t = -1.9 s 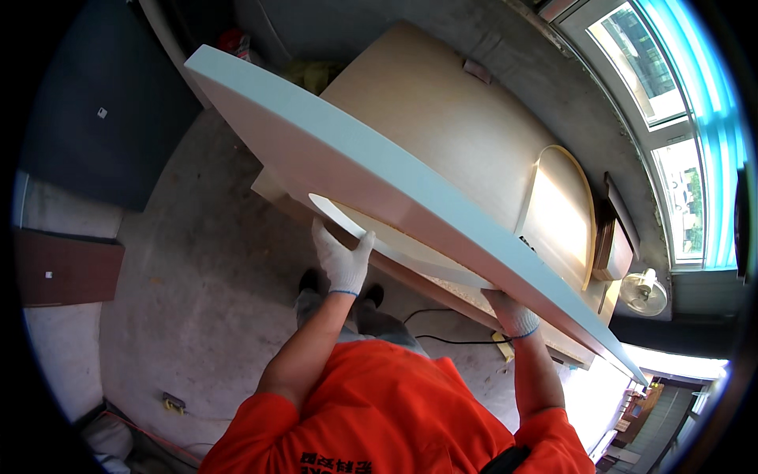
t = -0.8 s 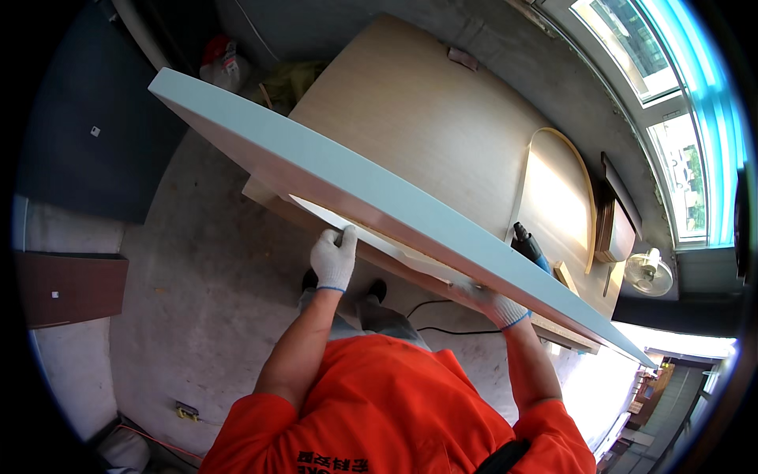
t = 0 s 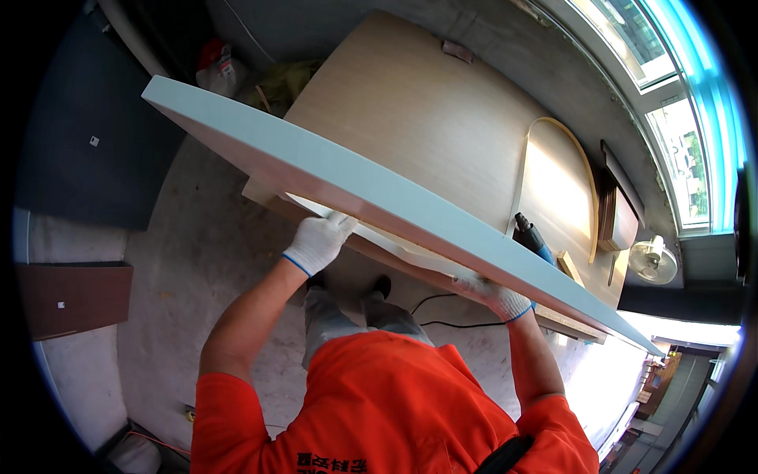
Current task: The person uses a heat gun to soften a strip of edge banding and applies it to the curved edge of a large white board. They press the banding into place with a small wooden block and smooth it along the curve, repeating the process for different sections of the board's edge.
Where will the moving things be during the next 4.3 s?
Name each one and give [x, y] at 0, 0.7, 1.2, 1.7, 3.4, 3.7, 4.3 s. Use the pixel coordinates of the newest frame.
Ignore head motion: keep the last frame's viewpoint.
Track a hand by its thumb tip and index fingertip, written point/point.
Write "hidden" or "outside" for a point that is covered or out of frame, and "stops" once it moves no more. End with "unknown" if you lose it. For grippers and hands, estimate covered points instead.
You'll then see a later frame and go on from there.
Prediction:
large white board with oval cutout: [397, 207] [398, 208] [388, 223] [397, 225] [427, 309] [423, 317] [411, 279]
long white edge banding strip: [519, 190] [519, 189] [518, 203] [517, 205] [497, 202] [470, 189] [494, 196]
blue heat gun: [534, 241] [534, 241] [534, 241] [534, 241] [549, 254] [582, 269] [583, 284]
left hand: [343, 228]/[353, 214] [348, 257]/[368, 233] [333, 252]/[336, 234] [389, 276]/[395, 249] [390, 277]/[389, 251] [374, 269]/[389, 244] [391, 268]/[392, 246]
right hand: [461, 281]/[470, 266] [453, 286]/[464, 268] [450, 286]/[458, 275] [454, 282]/[460, 277] [529, 278]/[556, 271] [570, 280]/[591, 273] [443, 272]/[448, 277]

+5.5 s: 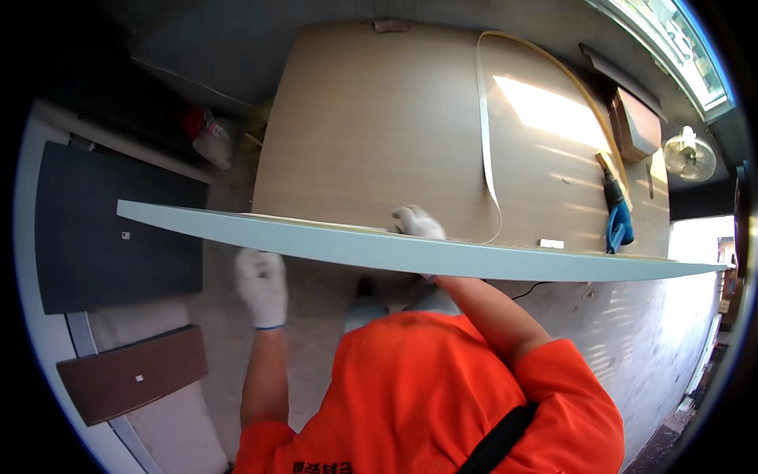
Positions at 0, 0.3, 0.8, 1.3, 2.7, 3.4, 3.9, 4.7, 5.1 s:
large white board with oval cutout: [403, 254] [346, 257] [321, 267] [315, 269] [331, 193] [267, 127] [295, 106] [372, 165] [412, 220]
long white edge banding strip: [486, 148] [483, 140] [476, 151] [477, 142] [473, 124] [434, 181] [452, 182] [472, 145] [472, 145]
left hand: [274, 253]/[259, 245] [216, 213]/[222, 215] [229, 225]/[231, 225] [230, 223]/[232, 235] [251, 225]/[247, 194] [249, 211]/[252, 192] [256, 213]/[254, 192] [297, 221]/[254, 207] [330, 221]/[276, 219]
right hand: [390, 227]/[398, 214] [372, 208]/[381, 202] [291, 177]/[293, 182] [318, 188]/[325, 182] [331, 205]/[340, 192] [269, 235]/[291, 197] [315, 242]/[309, 205] [532, 264]/[567, 259] [588, 250]/[593, 260]

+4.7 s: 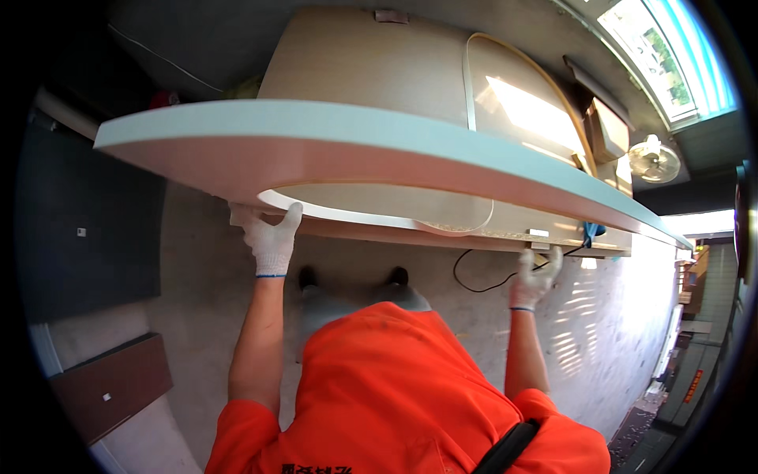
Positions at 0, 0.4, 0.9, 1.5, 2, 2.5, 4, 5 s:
large white board with oval cutout: [385, 148] [409, 209] [445, 207] [454, 219] [468, 223] [435, 197] [328, 343] [317, 355]
blue heat gun: [591, 230] [591, 230] [591, 230] [591, 230] [595, 201] [598, 218] [410, 248] [407, 247]
left hand: [298, 204]/[245, 188] [329, 207]/[266, 204] [286, 199]/[219, 194] [299, 213]/[251, 200] [329, 212]/[272, 202] [280, 204]/[219, 201] [254, 230]/[262, 213] [253, 229]/[261, 209]
right hand: [528, 252]/[558, 247] [564, 242]/[567, 252] [582, 242]/[587, 256] [585, 220]/[593, 217] [583, 215]/[590, 227] [573, 251]/[570, 249] [427, 292]/[447, 276] [421, 293]/[439, 282]

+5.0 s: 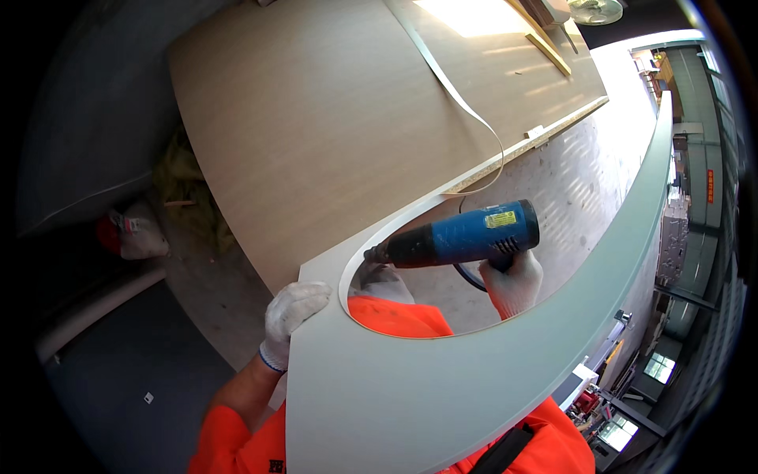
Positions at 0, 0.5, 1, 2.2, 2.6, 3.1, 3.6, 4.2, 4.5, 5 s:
large white board with oval cutout: [468, 373] [463, 368] [455, 368] [353, 144] [359, 134] [350, 137] [352, 146] [358, 143] [355, 141] [368, 135]
blue heat gun: [464, 237] [466, 234] [466, 236] [468, 221] [479, 218] [466, 223] [469, 223] [466, 223] [464, 221] [458, 229]
left hand: [332, 319]/[325, 300] [337, 319]/[326, 297] [332, 315]/[323, 296] [305, 284]/[293, 267] [309, 285]/[291, 263] [309, 286]/[292, 264] stops
right hand: [490, 262]/[500, 245] [489, 262]/[498, 237] [491, 263]/[498, 237] [488, 238]/[500, 225] [497, 235]/[509, 225] [490, 238]/[503, 226] [490, 237]/[503, 225] [489, 236]/[501, 227] [488, 235]/[500, 226] [481, 242]/[492, 230]

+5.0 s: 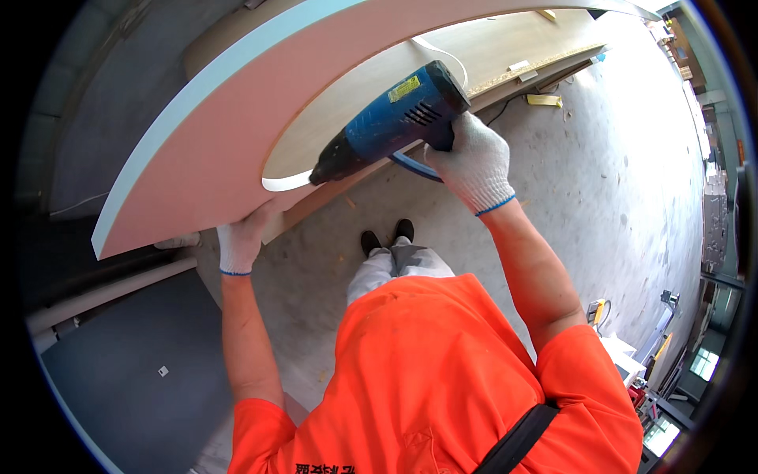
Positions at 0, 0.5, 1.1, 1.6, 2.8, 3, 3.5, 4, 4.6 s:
large white board with oval cutout: [308, 62] [312, 57] [312, 55] [314, 58] [512, 201] [512, 194] [405, 158] [339, 118] [346, 117]
blue heat gun: [393, 120] [407, 113] [406, 114] [413, 112] [487, 26] stops
small wooden block: [548, 15] [548, 15] [548, 15] [548, 15] [511, 15] [514, 15] [367, 141] [346, 201] [368, 182]
left hand: [270, 200]/[259, 182] [271, 197]/[257, 180] [270, 200]/[257, 182] [270, 202]/[256, 183] [234, 253]/[218, 248] [233, 229]/[213, 226] [260, 214]/[251, 206] [274, 212]/[270, 198] [274, 207]/[271, 196]
right hand: [439, 145]/[448, 129] [445, 138]/[456, 122] [446, 140]/[459, 123] [444, 143]/[461, 128] [526, 10]/outside [531, 15]/[533, 11] [403, 172]/[387, 135] [337, 205]/[345, 162] [369, 189]/[367, 151]

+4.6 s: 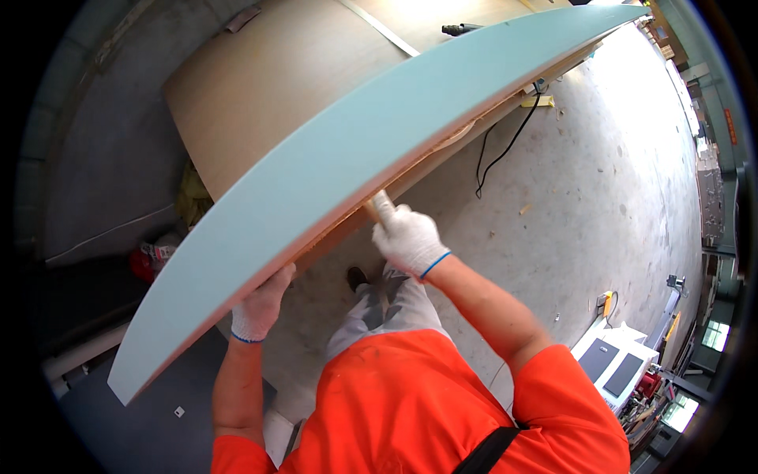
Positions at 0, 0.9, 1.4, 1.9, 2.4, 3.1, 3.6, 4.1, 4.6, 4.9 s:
large white board with oval cutout: [355, 154] [355, 156] [362, 161] [361, 150] [373, 171] [399, 187] [357, 152] [381, 95] [445, 72] [470, 103]
small wooden block: [377, 213] [390, 198] [333, 265] [340, 269] [382, 197] [343, 187] [339, 266] [432, 155] [562, 97] [548, 40]
left hand: [286, 262]/[282, 249] [290, 265]/[282, 246] [288, 261]/[285, 245] [291, 257]/[287, 242] [290, 262]/[282, 244] [273, 278]/[258, 256] [273, 273]/[259, 246] [272, 262]/[250, 248] [394, 214]/[356, 180] [398, 212]/[354, 185]
right hand: [382, 226]/[377, 185] [382, 210]/[379, 171] [325, 255]/[324, 202] [331, 242]/[330, 190] [375, 204]/[370, 162] [349, 219]/[352, 178] [330, 245]/[332, 189] [423, 178]/[439, 133] [533, 103]/[536, 89] [528, 48]/[534, 39]

